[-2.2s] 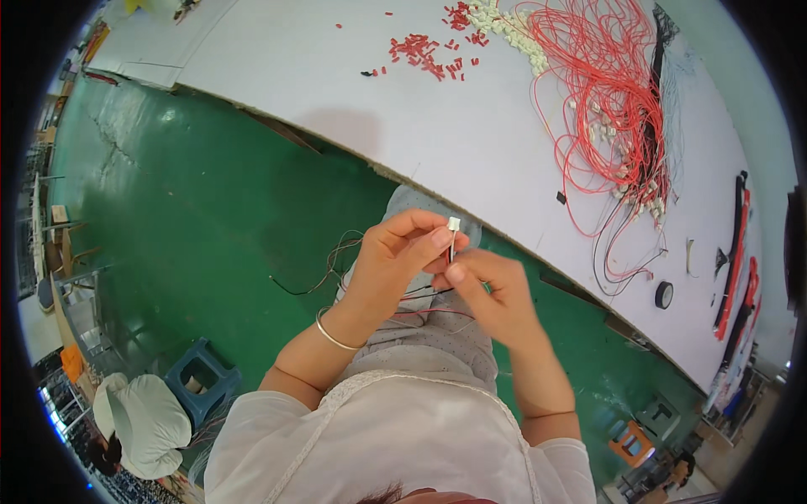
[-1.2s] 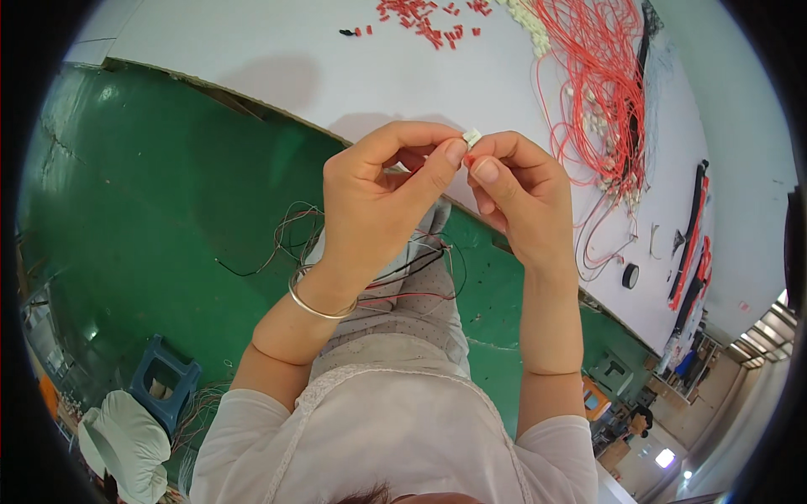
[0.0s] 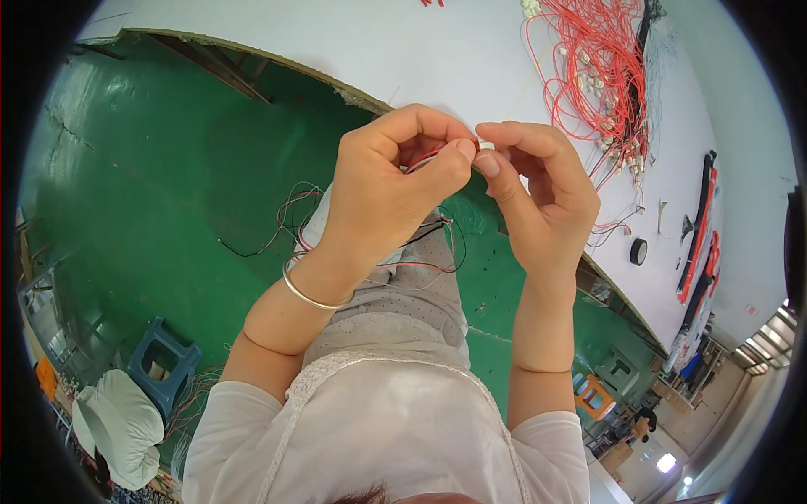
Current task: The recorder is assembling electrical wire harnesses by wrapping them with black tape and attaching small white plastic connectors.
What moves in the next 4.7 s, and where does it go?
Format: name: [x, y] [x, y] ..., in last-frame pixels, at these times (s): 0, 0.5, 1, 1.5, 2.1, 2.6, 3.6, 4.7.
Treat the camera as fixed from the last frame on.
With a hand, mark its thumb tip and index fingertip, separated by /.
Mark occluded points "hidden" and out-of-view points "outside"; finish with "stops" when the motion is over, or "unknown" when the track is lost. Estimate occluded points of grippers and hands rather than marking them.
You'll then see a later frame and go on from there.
wire harness with white connector: [422, 229] [430, 229] [447, 180] [437, 187] [436, 190] [432, 245] [442, 262] [447, 274]
small red plastic clip: [477, 147] [477, 174] [486, 165] [494, 156] [500, 161] [503, 169] [505, 192] hidden
left hand: [465, 147]/[467, 142] [467, 155]/[473, 163] [485, 155]/[486, 156] [486, 168]/[487, 154] [485, 174]/[489, 156] [482, 172]/[493, 169] [491, 191]/[493, 191] [487, 207]/[484, 207]
right hand: [483, 158]/[487, 131] [485, 176]/[492, 155] [495, 164]/[506, 137] [503, 162]/[513, 137] [507, 164]/[513, 137] [503, 178]/[521, 156] [498, 206]/[517, 178] [499, 212]/[505, 190]

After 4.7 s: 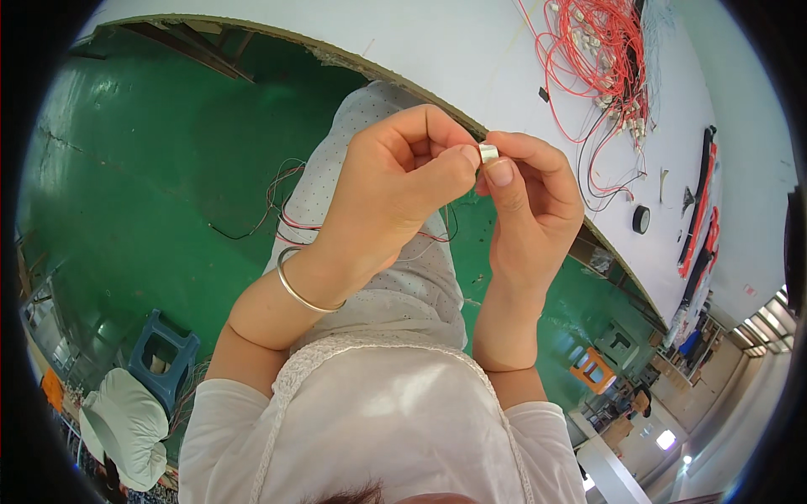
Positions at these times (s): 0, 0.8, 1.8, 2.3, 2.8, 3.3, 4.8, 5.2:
wire harness with white connector: [431, 236] [443, 238] [424, 207] [419, 192] [432, 259] [436, 224] [446, 265] [456, 257]
small red plastic clip: hidden [491, 180] [488, 198] [475, 183] [462, 168] [471, 172] hidden hidden
left hand: [474, 157]/[472, 158] [484, 186]/[478, 183] [478, 208]/[478, 183] [461, 176]/[465, 158] [445, 155]/[454, 170] [456, 164]/[449, 180] [455, 182]/[466, 176] [477, 221]/[479, 207]
right hand: [489, 163]/[495, 138] [487, 188]/[505, 164] [484, 201]/[498, 170] [477, 200]/[480, 159] [473, 184]/[488, 152] [475, 184]/[495, 157] [476, 203]/[493, 179] [480, 220]/[501, 197]

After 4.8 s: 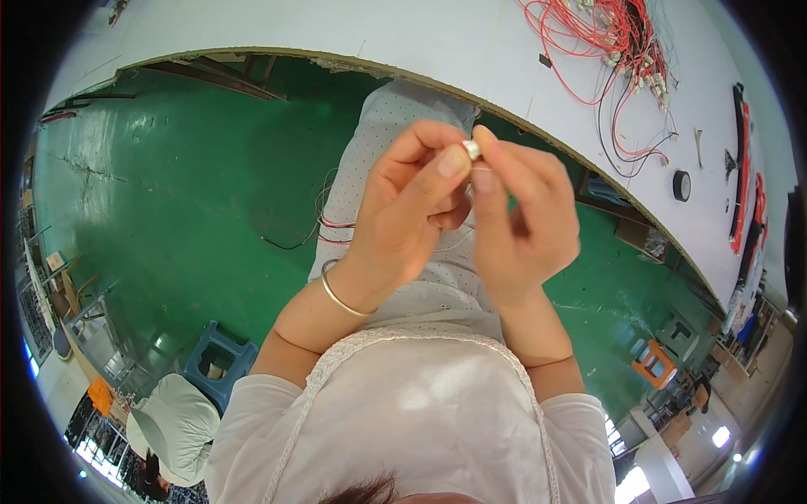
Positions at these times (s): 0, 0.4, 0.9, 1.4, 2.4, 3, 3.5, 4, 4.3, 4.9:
wire harness with white connector: [451, 233] [459, 223] [468, 225] [465, 233] [494, 221] [574, 198] [573, 196] [454, 182] [431, 195] [429, 199]
black tape roll: [681, 185] [681, 185] [681, 185] [681, 185] [681, 185] [681, 185] [681, 185] [548, 215] [429, 227] [423, 228]
left hand: [446, 149]/[461, 144] [472, 183]/[474, 170] [484, 184]/[488, 167] [473, 178]/[481, 170] [482, 203]/[483, 184] [551, 224]/[569, 183] [520, 188]/[511, 192] [441, 204]/[439, 198] [412, 227]/[407, 212] [409, 234]/[404, 215]
right hand: [476, 169]/[482, 140] [483, 185]/[493, 156] [495, 178]/[502, 148] [498, 179]/[501, 153] [534, 197]/[539, 187] [593, 204]/[596, 198] [628, 205]/[627, 199] [573, 231]/[569, 220] [445, 237]/[439, 228] [436, 232]/[427, 226]

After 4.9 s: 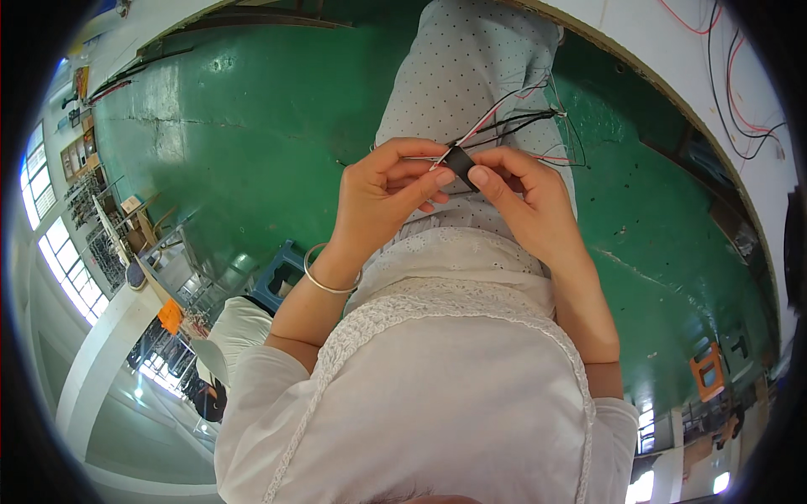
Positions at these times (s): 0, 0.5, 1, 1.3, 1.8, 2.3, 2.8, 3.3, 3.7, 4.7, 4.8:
wire harness with white connector: [473, 132] [473, 135] [474, 135] [474, 137] [447, 149] [431, 150] [447, 154] [441, 147] [468, 144] [493, 161] [493, 161]
black tape roll: [463, 168] [467, 168] [464, 172] [458, 174] [437, 155] [421, 106] [429, 114] [452, 173] [449, 125] [469, 159] [467, 163]
left hand: [442, 174]/[440, 151] [441, 173]/[440, 151] [445, 167]/[442, 153] [443, 164]/[439, 159] [420, 157]/[418, 148] [415, 142]/[406, 131] [426, 151]/[428, 164] [430, 157]/[433, 145] [443, 156]/[429, 154] [440, 137]/[449, 129] [440, 138]/[447, 129]
right hand: [476, 175]/[470, 166] [480, 173]/[473, 165] [472, 181]/[472, 168] [465, 183]/[464, 170] [441, 130]/[455, 127] [427, 114]/[447, 118] [451, 135]/[452, 128] [438, 119]/[458, 144] [444, 120]/[457, 136] [458, 116]/[489, 150] [461, 118]/[486, 153]

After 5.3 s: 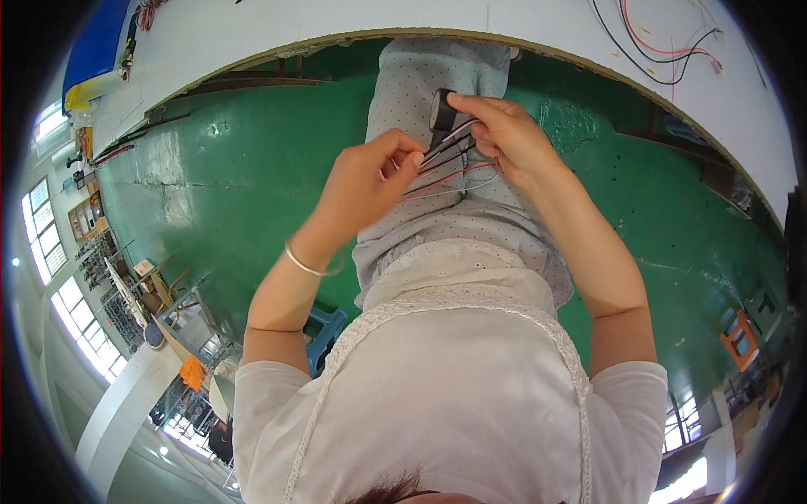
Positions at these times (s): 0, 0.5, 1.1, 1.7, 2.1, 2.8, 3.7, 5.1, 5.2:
wire harness with white connector: [444, 145] [456, 132] [456, 130] [451, 149] [473, 143] [473, 138] [508, 126] [522, 135] [511, 141]
black tape roll: [443, 111] [449, 98] [461, 162] [461, 106] [474, 122] [484, 159] [510, 159] [531, 179] [532, 171]
left hand: [409, 158]/[410, 152] [423, 137]/[437, 142] [437, 139]/[417, 157] [422, 136]/[427, 161] [460, 153]/[447, 151] [470, 149]/[457, 158] [484, 136]/[481, 145] [486, 135]/[496, 152] [495, 139]/[499, 152]
right hand: [448, 104]/[449, 123] [457, 92]/[450, 105] [475, 119]/[476, 133] [488, 109]/[486, 135] [477, 116]/[494, 140] [496, 100]/[492, 133] [535, 110]/[553, 142] [564, 122]/[539, 143] [546, 120]/[535, 145]

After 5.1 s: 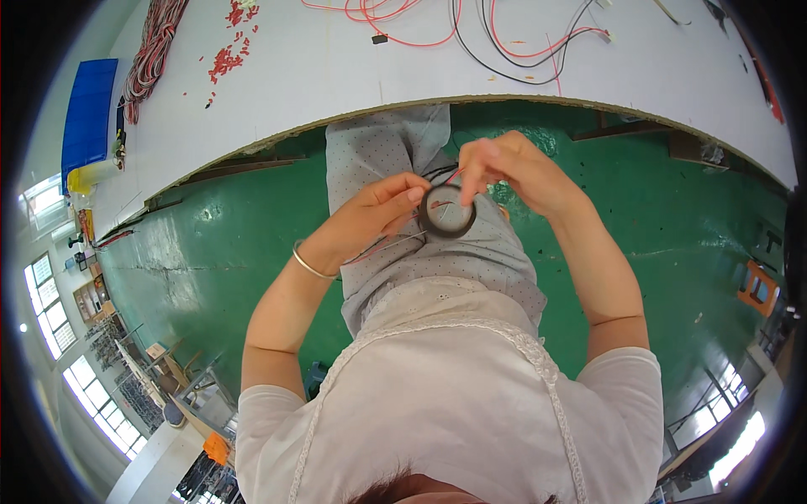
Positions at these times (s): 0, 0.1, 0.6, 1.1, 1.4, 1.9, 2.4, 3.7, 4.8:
wire harness with white connector: [439, 176] [431, 184] [436, 184] [427, 184] [448, 185] [443, 186] [452, 177] [454, 185] [408, 216]
black tape roll: [448, 210] [451, 203] [443, 143] [444, 172] [445, 150] [451, 174] [466, 207] [480, 178] hidden
left hand: [414, 185]/[428, 196] [420, 186]/[430, 195] [421, 193]/[420, 201] [444, 192]/[434, 193] [432, 194]/[433, 196] [449, 187]/[442, 199] [436, 189]/[449, 202] [469, 192]/[458, 192] [414, 194]/[414, 193]
right hand: [458, 156]/[451, 179] [448, 159]/[452, 181] [450, 151]/[444, 173] [454, 165]/[471, 186] [457, 159]/[468, 177] [458, 168]/[469, 184] [492, 177]/[484, 187] [481, 169]/[494, 176] [424, 205]/[429, 193]

